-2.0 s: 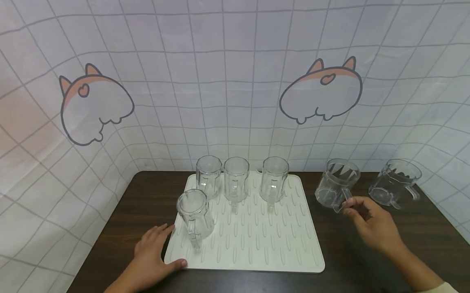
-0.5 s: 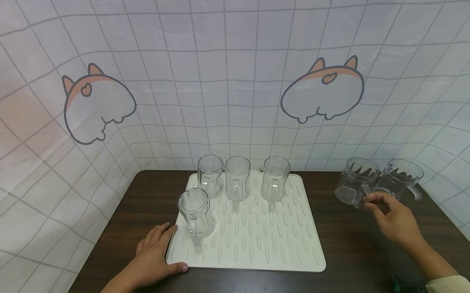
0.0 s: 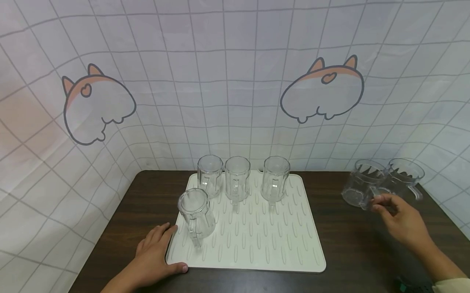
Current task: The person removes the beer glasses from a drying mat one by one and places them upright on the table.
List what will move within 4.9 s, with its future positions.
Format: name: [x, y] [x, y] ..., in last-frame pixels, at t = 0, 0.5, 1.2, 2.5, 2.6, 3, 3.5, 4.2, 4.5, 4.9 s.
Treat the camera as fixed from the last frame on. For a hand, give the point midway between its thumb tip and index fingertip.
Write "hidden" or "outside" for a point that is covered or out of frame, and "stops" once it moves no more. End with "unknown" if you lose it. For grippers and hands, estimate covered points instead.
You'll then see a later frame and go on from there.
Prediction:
right hand: [367, 202] [372, 202] [379, 201] [311, 208] [306, 208] [289, 211] [269, 219] [247, 225] [237, 227] [226, 230]

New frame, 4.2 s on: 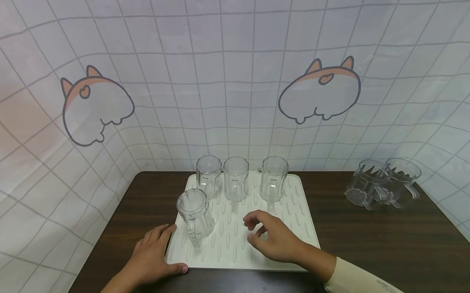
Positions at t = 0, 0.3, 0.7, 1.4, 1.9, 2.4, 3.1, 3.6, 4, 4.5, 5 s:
clear beer mug with handle: [195, 214] [195, 214] [195, 214] [195, 214] [195, 214] [195, 214] [197, 214] [210, 216] [223, 214] [240, 214] [255, 213]
right hand: [246, 225] [236, 227] [225, 230] [206, 235] [199, 237] [196, 239] [203, 237] [216, 240] [229, 238] [246, 238] [258, 236]

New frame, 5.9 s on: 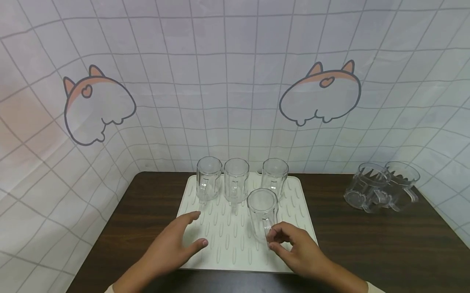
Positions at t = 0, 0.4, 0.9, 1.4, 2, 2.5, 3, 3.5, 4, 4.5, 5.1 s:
clear beer mug with handle: [263, 215] [263, 214] [259, 214] [258, 215] [255, 217] [254, 219] [253, 217] [252, 214] stops
left hand: [205, 223] [214, 221] [224, 218] [232, 213] [237, 206] [242, 210] [238, 213] [233, 213] [231, 215] [232, 218] [237, 223]
right hand: [267, 239] [268, 238] [266, 238] [265, 239] [262, 240] [260, 241] [264, 235] [269, 228] [272, 228] [269, 231] [266, 230]

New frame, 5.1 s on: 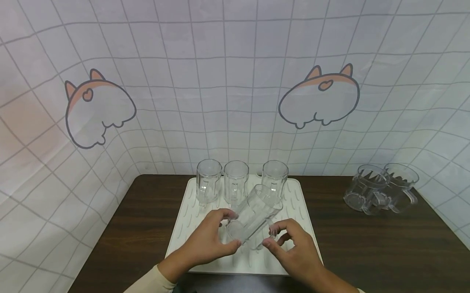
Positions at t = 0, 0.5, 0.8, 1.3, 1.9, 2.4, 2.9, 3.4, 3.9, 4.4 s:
clear beer mug with handle: [253, 215] [254, 216] [252, 218] [250, 220] [250, 220] [259, 217] [276, 212] [291, 208] [306, 200] [319, 189]
left hand: [237, 225] [239, 226] [240, 226] [241, 227] [242, 227] [240, 225] [222, 226] [201, 227] [193, 234] [190, 238]
right hand: [266, 233] [260, 236] [257, 239] [253, 245] [254, 245] [266, 242] [283, 236] [299, 232] [313, 222] [325, 212]

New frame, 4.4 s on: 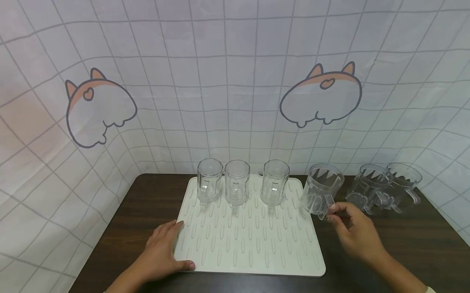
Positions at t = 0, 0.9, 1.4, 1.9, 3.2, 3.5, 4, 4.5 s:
clear beer mug with handle: [321, 189] [333, 186] [336, 186] stops
right hand: [326, 212] [337, 204] [340, 204] [343, 204] [330, 198] [307, 198] [284, 199] [273, 199]

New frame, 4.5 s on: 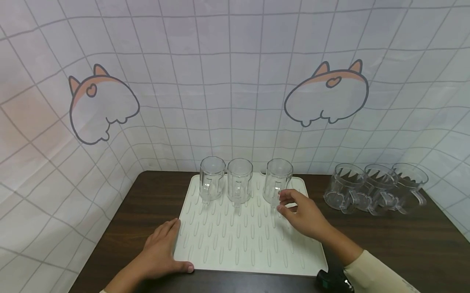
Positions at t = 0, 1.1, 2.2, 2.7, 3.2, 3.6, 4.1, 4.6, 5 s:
clear beer mug with handle: [278, 181] [279, 186] [285, 200] [282, 202] [278, 204] [277, 205] [276, 206] [274, 207] [273, 208]
right hand: [276, 199] [278, 203] [285, 223] [283, 225] [283, 226] [282, 227] stops

